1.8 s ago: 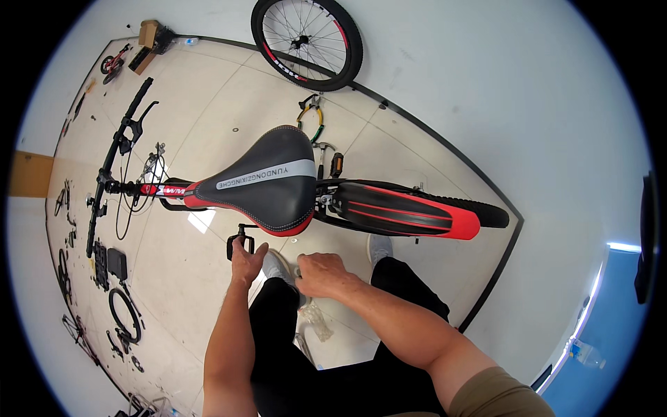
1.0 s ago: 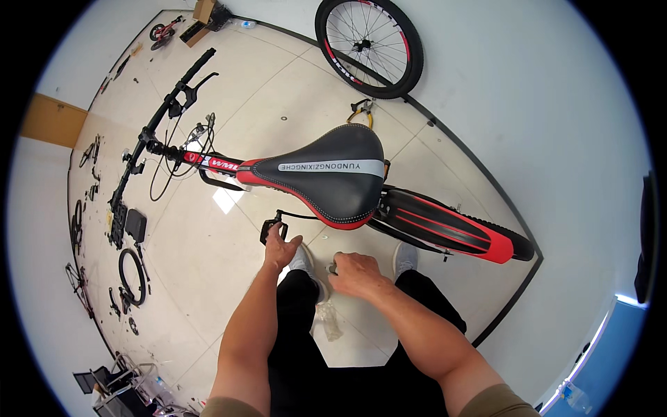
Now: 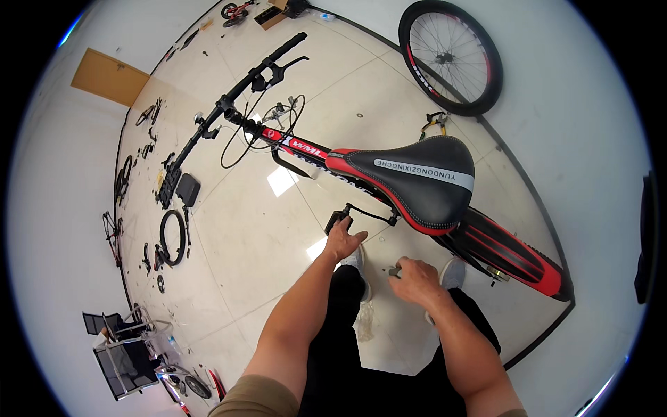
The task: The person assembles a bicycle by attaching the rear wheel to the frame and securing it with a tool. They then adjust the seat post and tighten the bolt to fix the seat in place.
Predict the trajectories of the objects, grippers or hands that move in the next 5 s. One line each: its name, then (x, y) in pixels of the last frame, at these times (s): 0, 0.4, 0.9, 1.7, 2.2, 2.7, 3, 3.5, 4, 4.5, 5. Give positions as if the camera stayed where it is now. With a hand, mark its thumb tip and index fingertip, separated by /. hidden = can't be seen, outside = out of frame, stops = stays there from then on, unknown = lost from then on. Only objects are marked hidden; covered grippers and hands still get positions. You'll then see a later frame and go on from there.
grey-green handled screwdriver: (394, 271) (392, 272) (390, 272) (386, 271) (384, 272) (386, 271) (398, 268) (411, 260) (396, 266) (414, 285) (427, 306)
left hand: (368, 234)/(347, 218) (365, 234)/(348, 220) (363, 233)/(345, 218) (357, 229)/(344, 219) (357, 230)/(343, 217) (356, 229)/(345, 218) (363, 230)/(349, 217) (363, 226)/(346, 214) (378, 244)/(360, 223) (380, 284)/(376, 266) (304, 308)/(325, 290)
right hand: (395, 278)/(403, 271) (393, 278)/(401, 274) (394, 279)/(399, 274) (391, 280)/(395, 275) (389, 279)/(394, 275) (390, 278)/(395, 273) (402, 274)/(406, 269) (413, 268)/(418, 266) (405, 276)/(405, 271) (414, 293)/(422, 284) (436, 305)/(431, 309)

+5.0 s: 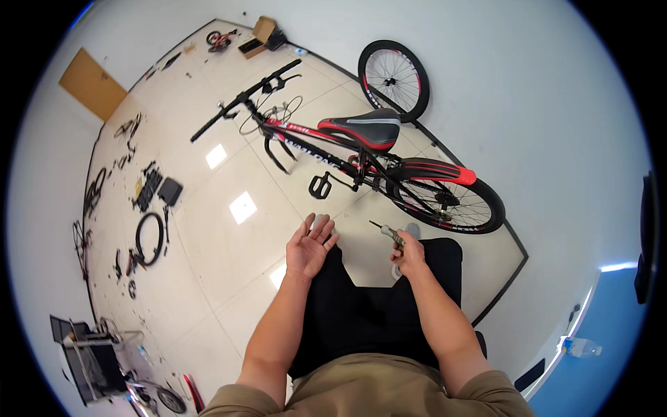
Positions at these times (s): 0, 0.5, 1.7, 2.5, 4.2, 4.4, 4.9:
grey-green handled screwdriver: (391, 234) (387, 246) (380, 248) (388, 249) (386, 236) (384, 229) (376, 244)
left hand: (301, 223)/(314, 214) (300, 219)/(314, 209) (305, 215)/(319, 208) (313, 215)/(325, 206) (311, 216)/(323, 207) (316, 216)/(326, 208) (345, 224)/(349, 218)
right hand: (398, 230)/(395, 236) (395, 241)/(392, 248) (385, 250)/(383, 249) (392, 244)/(390, 247) (390, 243)/(387, 242) (392, 242)/(386, 237) (390, 245)/(379, 246)

